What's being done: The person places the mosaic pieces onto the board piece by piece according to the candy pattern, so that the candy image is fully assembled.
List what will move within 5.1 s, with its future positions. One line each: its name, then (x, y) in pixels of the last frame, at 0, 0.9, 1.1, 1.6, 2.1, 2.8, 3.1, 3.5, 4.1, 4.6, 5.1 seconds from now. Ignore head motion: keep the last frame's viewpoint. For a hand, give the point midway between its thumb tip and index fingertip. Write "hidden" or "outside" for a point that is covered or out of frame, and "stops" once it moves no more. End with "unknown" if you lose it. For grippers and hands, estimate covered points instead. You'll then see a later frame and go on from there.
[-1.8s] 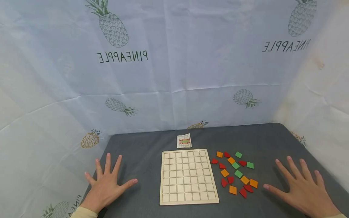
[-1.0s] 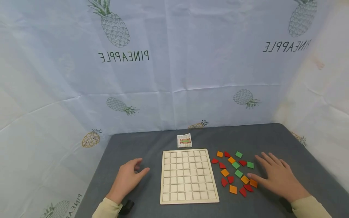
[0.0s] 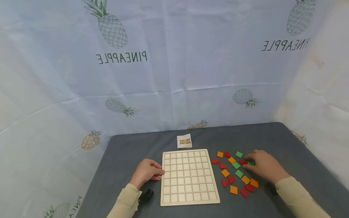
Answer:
red quarter-circle tile: (243, 162) (236, 159) (225, 160) (207, 163) stops
orange square tile: (255, 183) (255, 183) (255, 183) (255, 183) (255, 183) (255, 183) (255, 183) (255, 183) (255, 183) (251, 177) (220, 166)
right hand: (246, 167) (238, 164) (226, 164) (209, 167) (208, 169) (207, 169) (209, 167) (236, 173) (256, 188) (252, 181) (221, 171)

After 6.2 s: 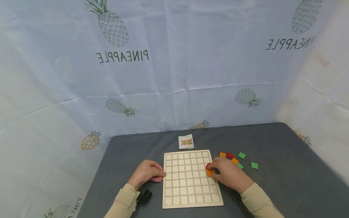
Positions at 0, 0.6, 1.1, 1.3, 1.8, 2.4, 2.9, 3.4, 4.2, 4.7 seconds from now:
red quarter-circle tile: (253, 190) (253, 190) (253, 190) (253, 190) (253, 190) (253, 190) (254, 190) (227, 176) (212, 179) (212, 179)
right hand: (210, 178) (211, 177) (231, 178) (242, 183) (256, 194) (256, 196) (256, 195) (230, 183) (214, 185) (213, 185)

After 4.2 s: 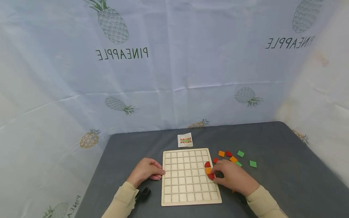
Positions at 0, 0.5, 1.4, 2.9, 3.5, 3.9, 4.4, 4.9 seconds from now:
red quarter-circle tile: (229, 154) (229, 154) (229, 154) (228, 154) (216, 156) (202, 163) (200, 165) (200, 165)
right hand: (213, 183) (212, 183) (213, 184) (228, 158) (215, 162) (202, 169) stops

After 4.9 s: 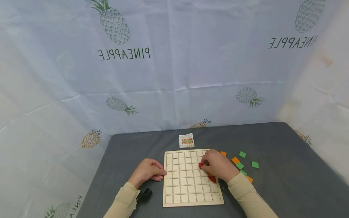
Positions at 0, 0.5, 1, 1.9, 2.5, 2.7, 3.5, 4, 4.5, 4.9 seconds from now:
green square tile: (255, 165) (255, 165) (255, 165) (250, 164) (214, 167) (207, 171) (203, 173) stops
right hand: (203, 170) (219, 168) (255, 170) (252, 168) (215, 171) (208, 174) (205, 176) (210, 172) (236, 181) (250, 197)

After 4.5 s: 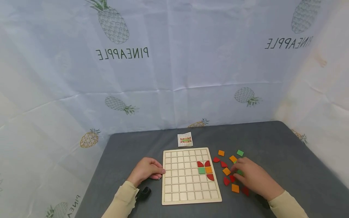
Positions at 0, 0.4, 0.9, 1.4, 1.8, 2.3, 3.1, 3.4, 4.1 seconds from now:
red quarter-circle tile: (246, 191) (246, 191) (244, 191) (244, 191) (220, 179) (204, 177) stops
right hand: (233, 179) (247, 194) (246, 197) (243, 197) (220, 186) (204, 182) (204, 182) (206, 177) (241, 156)

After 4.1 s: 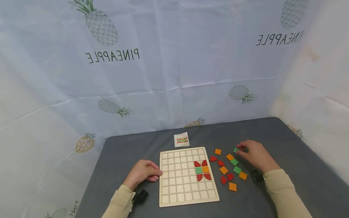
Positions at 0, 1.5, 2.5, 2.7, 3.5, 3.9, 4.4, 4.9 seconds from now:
green square tile: (236, 150) (210, 159) (191, 172) stops
right hand: (237, 154) (213, 163) (193, 174) (193, 174) (222, 170) (236, 167) (239, 166) (240, 165)

